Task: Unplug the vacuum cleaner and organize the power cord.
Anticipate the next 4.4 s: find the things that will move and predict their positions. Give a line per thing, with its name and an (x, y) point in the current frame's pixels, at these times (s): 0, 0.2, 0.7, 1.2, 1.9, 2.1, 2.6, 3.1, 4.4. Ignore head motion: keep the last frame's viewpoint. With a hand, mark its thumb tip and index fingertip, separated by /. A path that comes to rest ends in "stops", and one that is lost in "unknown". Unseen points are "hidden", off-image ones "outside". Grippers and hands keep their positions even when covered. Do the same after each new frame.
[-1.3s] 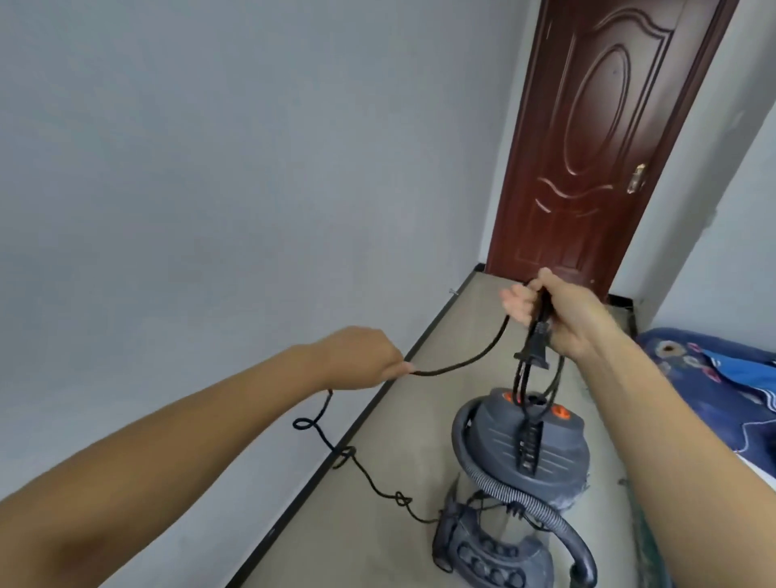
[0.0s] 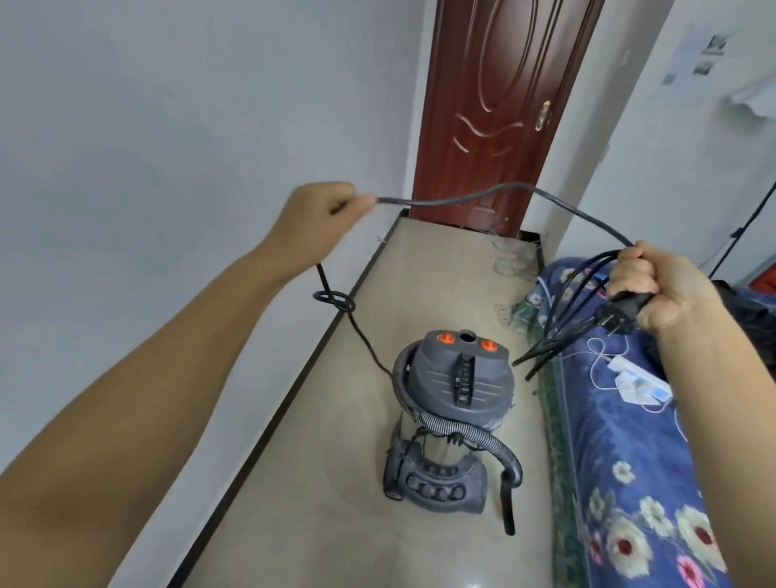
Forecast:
black power cord with plug: (600, 291) (591, 285) (487, 387) (523, 376) (503, 352) (494, 358) (497, 382) (474, 380) (441, 376)
left hand: (368, 192)/(345, 226) (446, 327)/(413, 334) (456, 348)/(446, 359) (510, 331)/(520, 351) (487, 353)/(491, 354) (485, 359)/(493, 362) (472, 367)/(471, 366) (459, 374)/(453, 373) (480, 403)/(453, 373)
right hand: (630, 237)/(642, 252) (613, 222)/(621, 235) (458, 346)/(456, 366) (504, 364)/(498, 367) (504, 364)/(507, 347) (494, 375)/(490, 368) (507, 397)/(507, 387) (480, 388)/(475, 379) (485, 373)/(476, 347)

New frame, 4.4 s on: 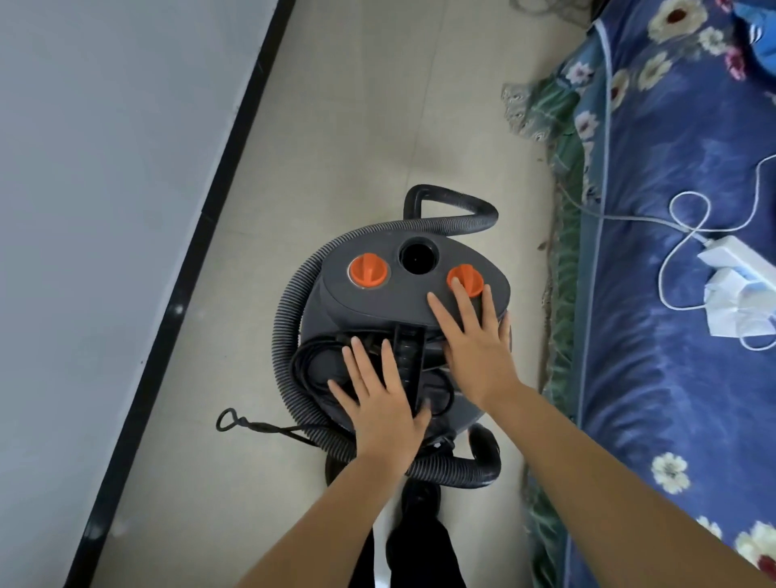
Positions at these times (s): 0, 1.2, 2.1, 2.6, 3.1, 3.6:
black power cord with plug: (358, 358) (377, 41) outside outside outside outside
gray canister vacuum cleaner: (400, 333) (415, 156) (478, 30) (532, 9) (601, 14) (636, 17)
left hand: (435, 415)/(383, 348) (427, 75)/(408, 26) outside outside outside outside
right hand: (452, 343)/(435, 288) (467, 60)/(455, 6) outside outside outside outside

